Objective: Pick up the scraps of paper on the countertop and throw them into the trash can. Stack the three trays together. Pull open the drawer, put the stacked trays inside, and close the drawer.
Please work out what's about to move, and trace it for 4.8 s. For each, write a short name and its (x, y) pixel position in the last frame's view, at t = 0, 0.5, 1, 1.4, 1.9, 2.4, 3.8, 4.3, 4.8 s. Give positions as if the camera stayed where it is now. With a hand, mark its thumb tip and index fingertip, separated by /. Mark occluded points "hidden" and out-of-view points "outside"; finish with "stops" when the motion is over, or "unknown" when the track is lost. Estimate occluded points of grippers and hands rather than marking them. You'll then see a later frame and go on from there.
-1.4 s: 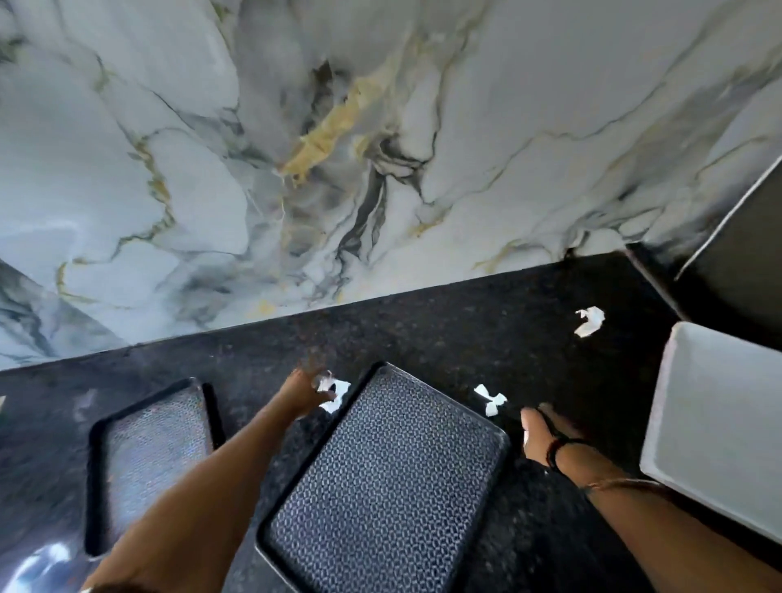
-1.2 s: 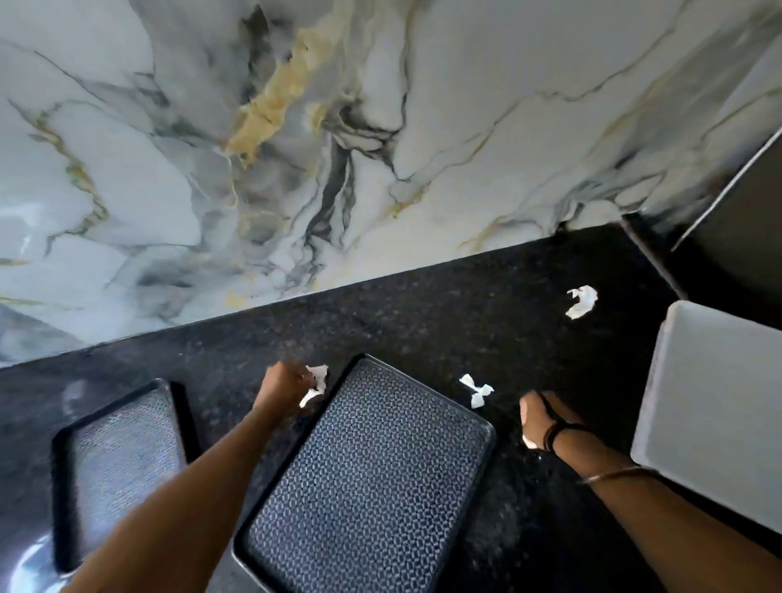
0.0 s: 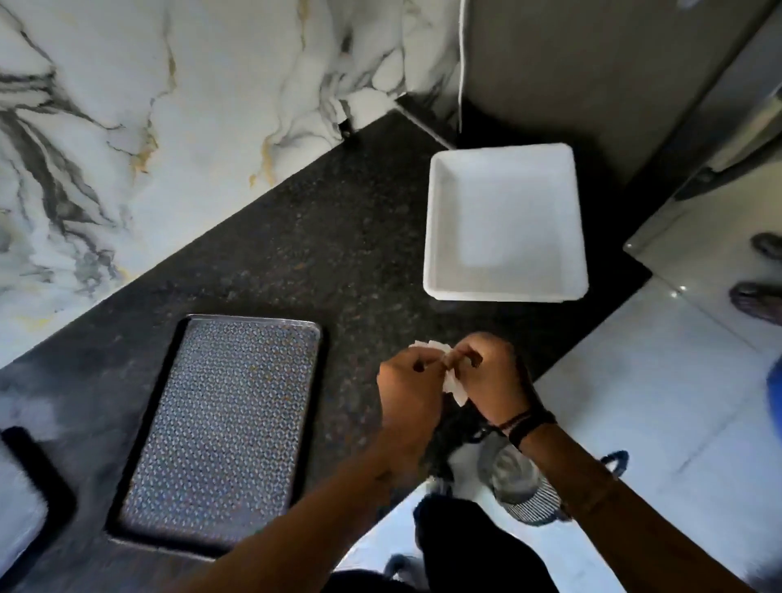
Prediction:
crumpled white paper scrap: (430, 350) (548, 480) hidden hidden hidden hidden hidden hidden hidden
large black patterned tray: (220, 430) (220, 430) (220, 430) (231, 436) (290, 452) stops
small black patterned tray: (17, 507) (17, 507) (17, 507) (17, 507) (17, 507) outside (276, 439) stops
deep white plastic tray: (505, 224) (505, 224) (505, 224) (505, 224) (505, 224) (430, 227) (302, 384) stops
left hand: (436, 370)/(454, 365) (555, 491)/(547, 478) (388, 470)/(386, 453) (171, 535)/(153, 553) (118, 522)/(142, 539) (14, 546)/(10, 538) outside outside outside
right hand: (462, 363)/(452, 367) (580, 497)/(580, 493) (428, 401)/(422, 382) (308, 342)/(308, 324) (384, 361)/(402, 386) (414, 312)/(431, 299) outside outside outside

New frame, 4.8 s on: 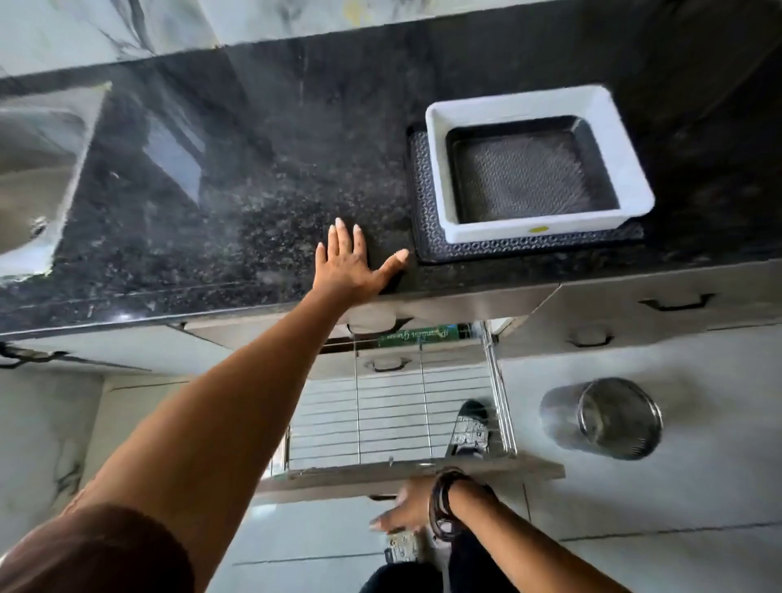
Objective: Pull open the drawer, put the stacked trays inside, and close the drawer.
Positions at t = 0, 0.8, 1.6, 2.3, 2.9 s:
large black patterned tray: (525, 196) (498, 269) (392, 388) (390, 387) hidden
small black patterned tray: (529, 172) (503, 215) (396, 378) (395, 382) hidden
deep white plastic tray: (538, 165) (501, 221) (396, 382) (392, 383) hidden
wire basket drawer with black handle: (393, 428) (393, 418) (393, 418) (387, 419) (386, 348)
left hand: (401, 251)/(353, 228) (391, 164)/(374, 210) (342, 381)/(326, 394) (277, 449)/(297, 480) (263, 336)/(311, 343)
right hand: (371, 528)/(406, 516) (620, 195)/(614, 234) (442, 381)/(465, 380) (530, 442)/(531, 480) (533, 310)/(493, 340)

